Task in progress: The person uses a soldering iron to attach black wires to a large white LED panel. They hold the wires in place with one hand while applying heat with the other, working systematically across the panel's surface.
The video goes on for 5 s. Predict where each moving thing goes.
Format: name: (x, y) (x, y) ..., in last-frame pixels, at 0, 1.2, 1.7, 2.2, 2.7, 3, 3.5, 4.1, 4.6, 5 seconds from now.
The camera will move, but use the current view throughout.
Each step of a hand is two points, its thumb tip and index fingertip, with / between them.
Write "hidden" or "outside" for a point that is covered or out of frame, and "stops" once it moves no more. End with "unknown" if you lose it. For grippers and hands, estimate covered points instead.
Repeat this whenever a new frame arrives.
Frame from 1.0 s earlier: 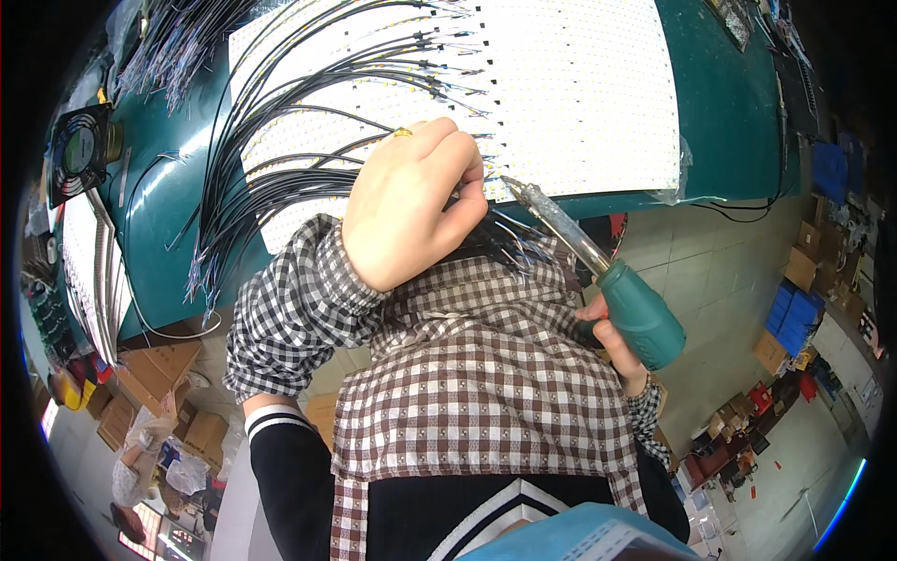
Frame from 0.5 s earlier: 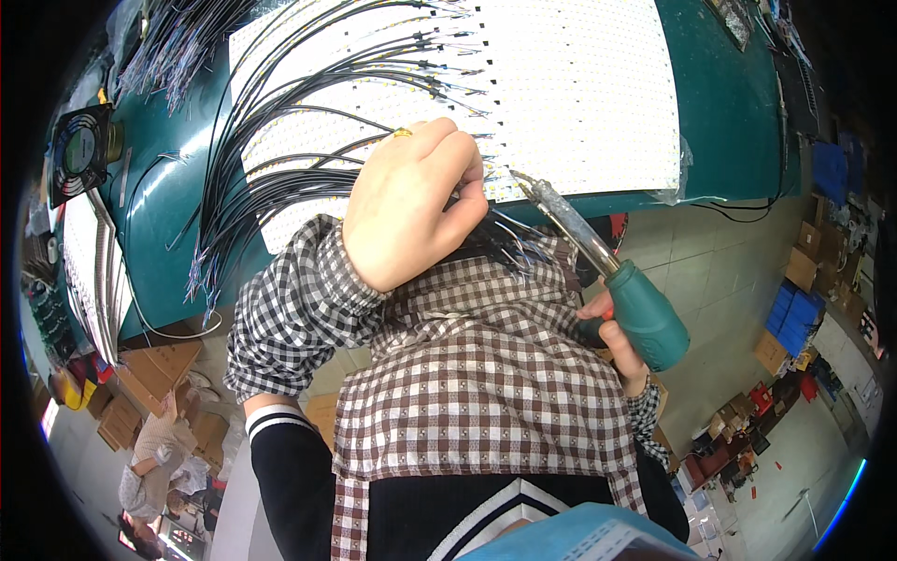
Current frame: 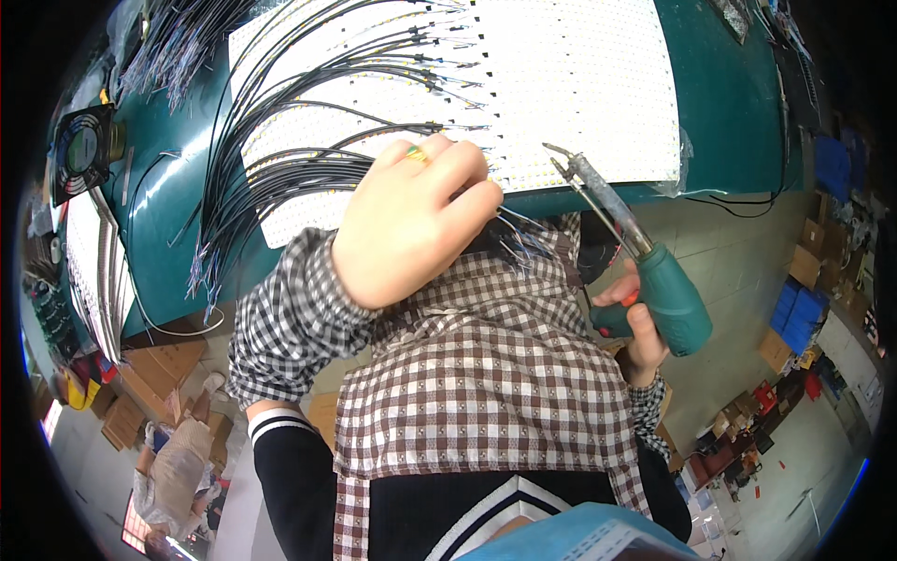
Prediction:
green-handled soldering gun: (656, 269) (647, 267) (645, 269) (624, 279) (615, 279) (614, 278) (620, 276) (624, 275) (617, 274) (614, 275)
left hand: (474, 205)/(474, 196) (456, 187)/(454, 179) stops
right hand: (629, 309)/(622, 255) (623, 311)/(617, 251) (619, 315)/(615, 254) (591, 321)/(599, 278) (576, 322)/(591, 279) (573, 321)/(588, 281) (584, 319)/(594, 277) (590, 318)/(597, 278) (577, 318)/(593, 274) (574, 319)/(590, 275)

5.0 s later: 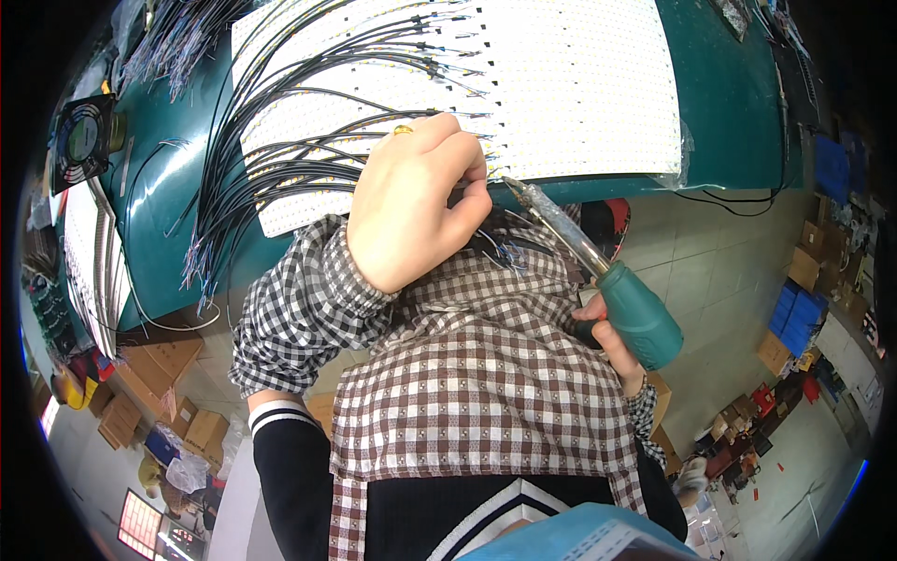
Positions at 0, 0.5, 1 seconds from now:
green-handled soldering gun: (618, 283) (621, 285) (661, 269)
left hand: (467, 184)/(466, 177) (467, 184)/(466, 177) (437, 235)/(482, 196)
right hand: (577, 327)/(593, 283) (583, 327)/(596, 286) (637, 310)/(626, 256)

